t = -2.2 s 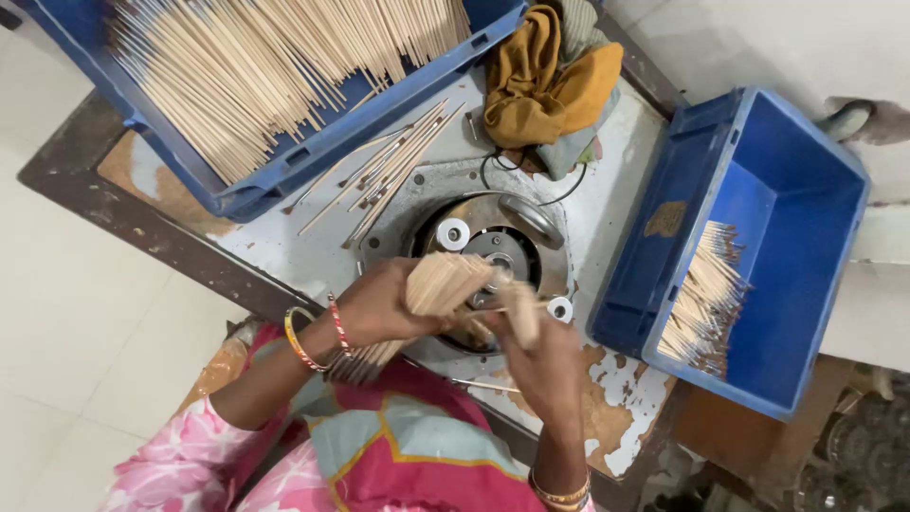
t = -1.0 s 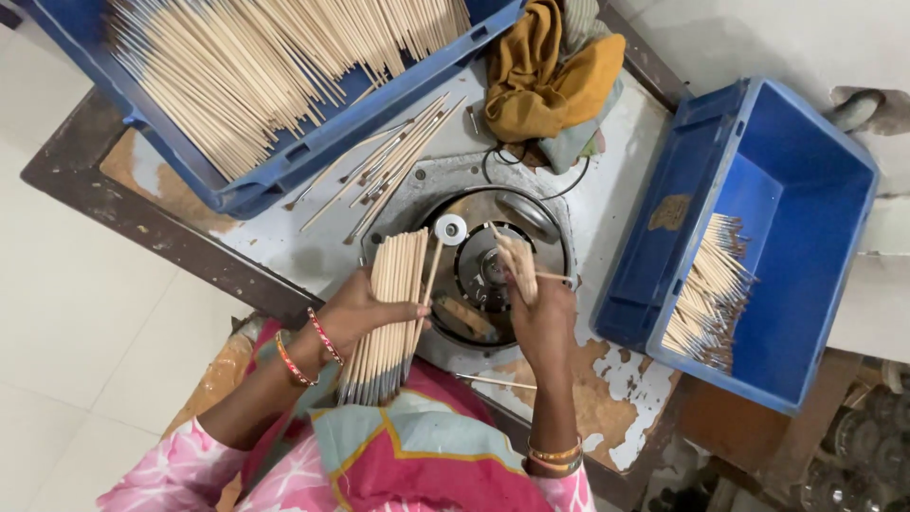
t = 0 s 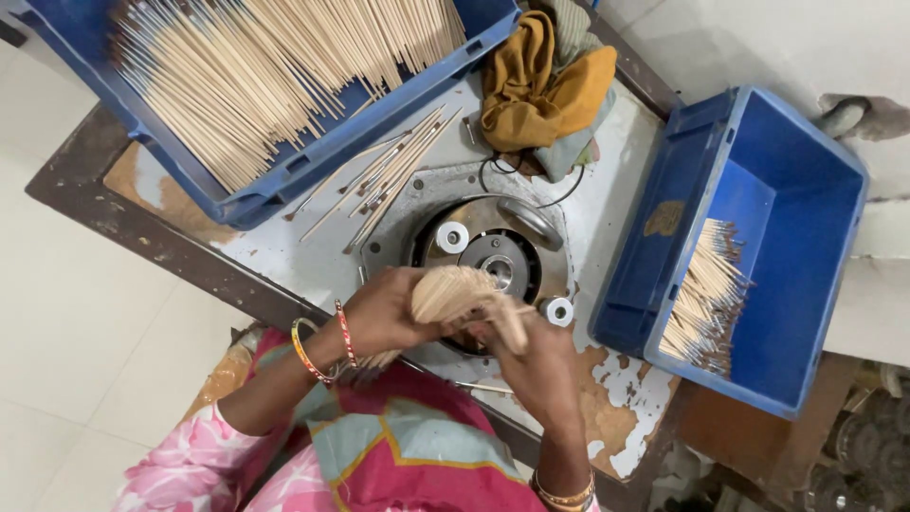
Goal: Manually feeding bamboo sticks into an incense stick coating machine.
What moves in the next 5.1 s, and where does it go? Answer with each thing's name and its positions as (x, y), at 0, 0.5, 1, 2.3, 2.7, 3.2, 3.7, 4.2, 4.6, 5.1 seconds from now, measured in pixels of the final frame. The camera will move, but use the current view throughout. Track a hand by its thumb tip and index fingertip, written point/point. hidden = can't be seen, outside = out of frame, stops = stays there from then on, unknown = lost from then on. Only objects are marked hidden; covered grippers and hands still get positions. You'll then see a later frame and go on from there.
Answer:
large bundle of bamboo sticks: (427, 309) (390, 323) (396, 326) (412, 311) (381, 328) (388, 332) (429, 317) (367, 323) (391, 321) (368, 322)
small bunch of bamboo sticks: (508, 324) (528, 285) (513, 280) (569, 314) (495, 278) (715, 307) hidden hidden hidden hidden
small bunch of bamboo sticks: hidden hidden hidden hidden hidden hidden hidden (524, 279) (508, 297) (506, 265)
left hand: (453, 334)/(464, 285) (423, 323)/(424, 302) (432, 302)/(431, 278) (445, 323)/(442, 288) (407, 321)/(410, 300) (420, 325)/(419, 310) (440, 347)/(447, 306) (396, 298)/(398, 290) (423, 334)/(420, 299) (392, 313)/(394, 294)
right hand: (489, 333)/(503, 311) (505, 287)/(506, 269) (520, 295)/(527, 273) (525, 311)/(531, 300) (500, 288)/(507, 276) (695, 311)/(714, 306) (479, 333)/(484, 322) (513, 276)/(519, 278) (502, 309)/(502, 310) (510, 280)/(514, 268)

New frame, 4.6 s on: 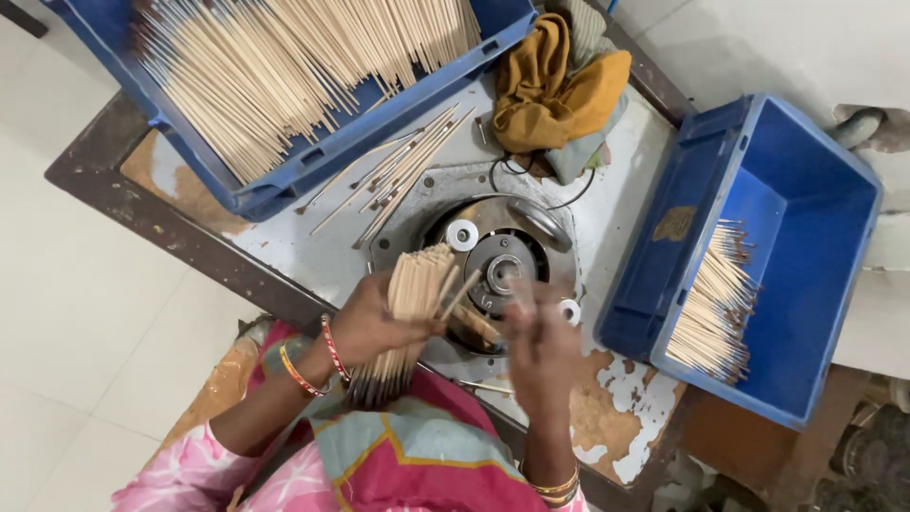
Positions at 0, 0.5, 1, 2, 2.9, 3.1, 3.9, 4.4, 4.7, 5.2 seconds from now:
large bundle of bamboo sticks: (405, 316) (381, 317) (413, 296) (386, 320) (395, 321) (431, 305) (410, 297) (406, 316) (410, 301) (420, 307)
small bunch of bamboo sticks: (522, 296) (520, 265) (590, 302) (515, 268) (567, 295) (517, 317) (619, 310) (556, 303) (555, 281) (478, 311)
left hand: (437, 329)/(434, 295) (406, 308)/(407, 290) (443, 296)/(442, 273) (411, 313)/(414, 294) (428, 330)/(427, 302) (448, 336)/(459, 290) (443, 307)/(442, 284) (436, 333)/(431, 301) (444, 306)/(436, 280) (440, 335)/(445, 305)
right hand: (516, 307)/(515, 309) (524, 279)/(528, 267) (582, 300)/(571, 280) (523, 285)/(525, 275) (533, 286)/(521, 283) (517, 333)/(515, 313) (576, 314)/(566, 302) (525, 296)/(519, 295) (551, 310)/(553, 289) (475, 326)/(479, 315)

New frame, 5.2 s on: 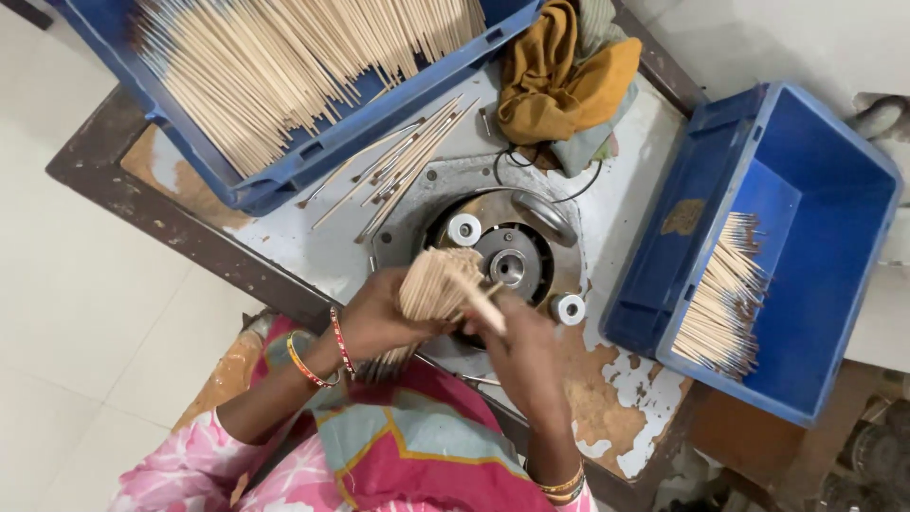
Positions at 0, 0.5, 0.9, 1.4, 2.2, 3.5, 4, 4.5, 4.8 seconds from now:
large bundle of bamboo sticks: (424, 302) (391, 316) (419, 290) (401, 311) (413, 310) (390, 315) (410, 309) (440, 303) (404, 319)
small bunch of bamboo sticks: (482, 306) (517, 263) (623, 310) (560, 289) (505, 300) (523, 270) (527, 270) (481, 316) (529, 273)
left hand: (443, 330)/(449, 300) (417, 312)/(419, 294) (452, 306)/(455, 275) (428, 331)/(428, 306) (442, 331)/(440, 299) (419, 310)/(421, 296) (443, 299)/(449, 284) (452, 331)/(468, 287) (432, 305)/(440, 285)
right hand: (479, 321)/(484, 310) (523, 277)/(523, 264) (569, 303)/(557, 300) (527, 282)/(520, 274) (494, 315)/(502, 286) (522, 284)/(519, 274) (536, 288)/(540, 278) (481, 332)/(489, 313) (531, 283)/(539, 272)

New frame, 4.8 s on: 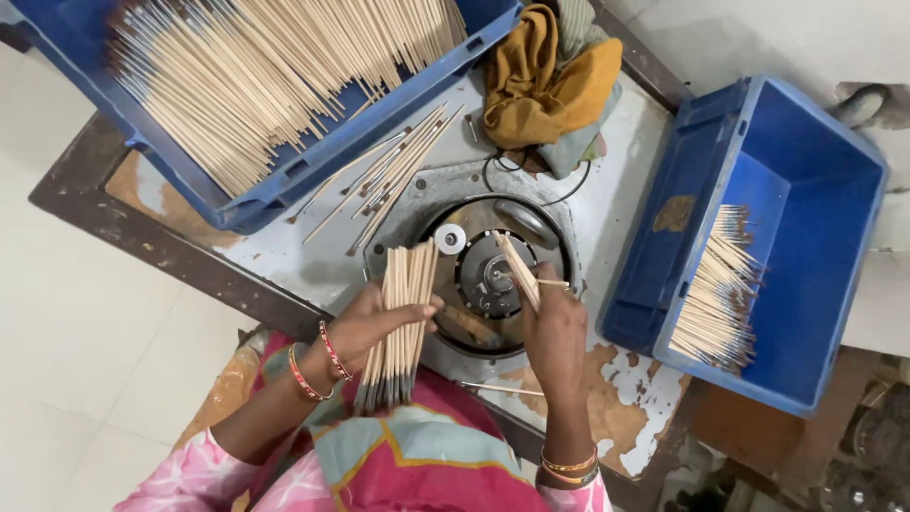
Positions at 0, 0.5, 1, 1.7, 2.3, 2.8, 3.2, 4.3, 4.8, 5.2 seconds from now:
large bundle of bamboo sticks: (398, 326) (415, 306) (389, 323) (415, 321) (400, 209) (465, 153) (413, 336) (362, 327) (403, 298) (377, 326)
small bunch of bamboo sticks: (520, 273) (544, 308) (551, 292) (501, 301) (515, 274) (620, 329) (468, 333) (512, 271) (633, 336) (507, 274)
single bamboo stick: hidden hidden hidden (476, 219) (476, 219) (464, 234) hidden hidden hidden hidden
left hand: (426, 311)/(433, 290) (445, 324)/(450, 295) (426, 327)/(425, 305) (443, 337)/(443, 301) (444, 209)/(427, 172) (515, 162)/(491, 130) (456, 329)/(457, 306) (387, 313)/(389, 304) (441, 312)/(438, 275) (403, 320)/(407, 304)
right hand: (523, 283)/(530, 273) (526, 318)/(526, 304) (521, 287)/(519, 272) (485, 316)/(491, 291) (523, 289)/(532, 276) (581, 312)/(575, 298) (448, 358)/(451, 335) (514, 285)/(517, 273) (512, 325)/(519, 303) (509, 283)/(515, 273)

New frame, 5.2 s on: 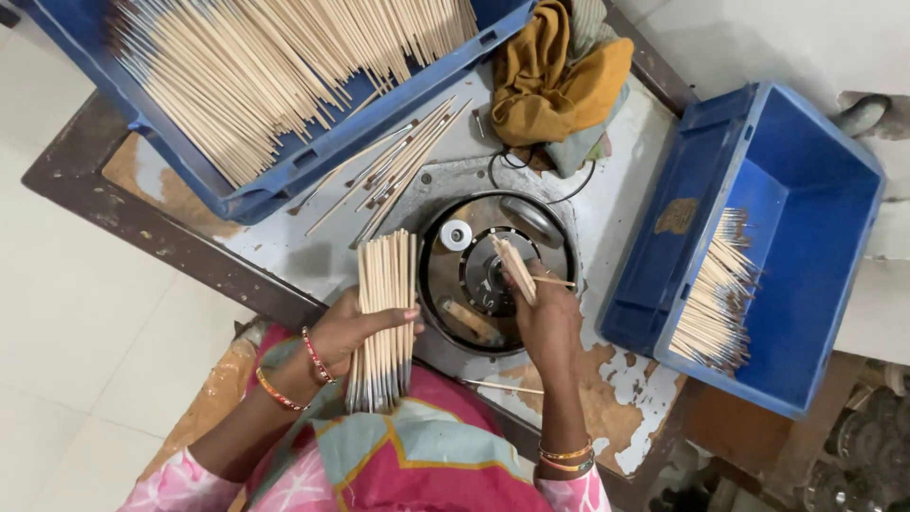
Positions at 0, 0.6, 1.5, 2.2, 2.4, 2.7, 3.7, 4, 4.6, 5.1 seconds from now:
large bundle of bamboo sticks: (384, 320) (386, 314) (391, 317) (394, 317) (445, 299) (403, 312) (393, 319) (424, 288) (444, 303) (392, 318)
small bunch of bamboo sticks: (516, 270) (521, 273) (544, 285) (537, 277) (489, 321) (516, 276) (546, 286) (607, 303) (483, 322) (516, 271)
left hand: (410, 314)/(414, 298) (412, 308)/(413, 291) (424, 320)/(420, 302) (427, 322)/(427, 301) (459, 330)/(466, 285) (439, 307)/(440, 290) (423, 326)/(426, 305) (458, 312)/(459, 270) (458, 330)/(468, 284) (419, 321)/(423, 306)
right hand: (518, 279)/(524, 270) (517, 284)/(528, 271) (515, 291)/(514, 274) (516, 286)/(521, 270) (489, 326)/(499, 307) (528, 288)/(532, 279) (511, 290)/(515, 277) (539, 311)/(547, 289) (493, 329)/(497, 306) (516, 288)/(524, 277)

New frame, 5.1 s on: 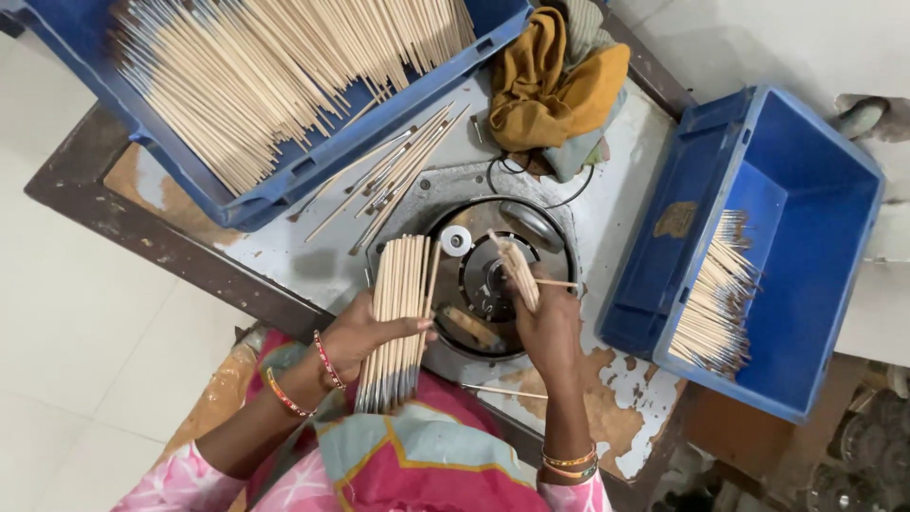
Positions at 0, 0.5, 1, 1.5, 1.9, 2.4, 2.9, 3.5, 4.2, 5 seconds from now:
large bundle of bamboo sticks: (395, 321) (415, 319) (447, 305) (392, 323) (418, 304) (432, 307) (391, 329) (389, 331) (429, 330) (412, 309)
small bunch of bamboo sticks: (519, 276) (523, 280) (491, 326) (526, 279) (564, 293) (504, 322) (509, 279) (616, 409) (727, 401) hidden
single bamboo stick: hidden hidden hidden hidden hidden hidden (545, 293) (587, 405) stops
left hand: (422, 324)/(426, 309) (452, 315)/(451, 293) (458, 332)/(464, 288) (418, 325)/(422, 308) (448, 314)/(452, 286) (450, 342)/(457, 308) (420, 325)/(420, 305) (418, 322)/(414, 306) (456, 332)/(458, 316) (429, 327)/(431, 310)
right hand: (519, 292)/(526, 282) (533, 294)/(542, 283) (495, 341)/(500, 314) (513, 292)/(520, 279) (534, 304)/(545, 289) (489, 321)/(494, 303) (518, 293)/(523, 279) (615, 374)/(621, 376) (756, 360)/(777, 350) (539, 287)/(542, 294)

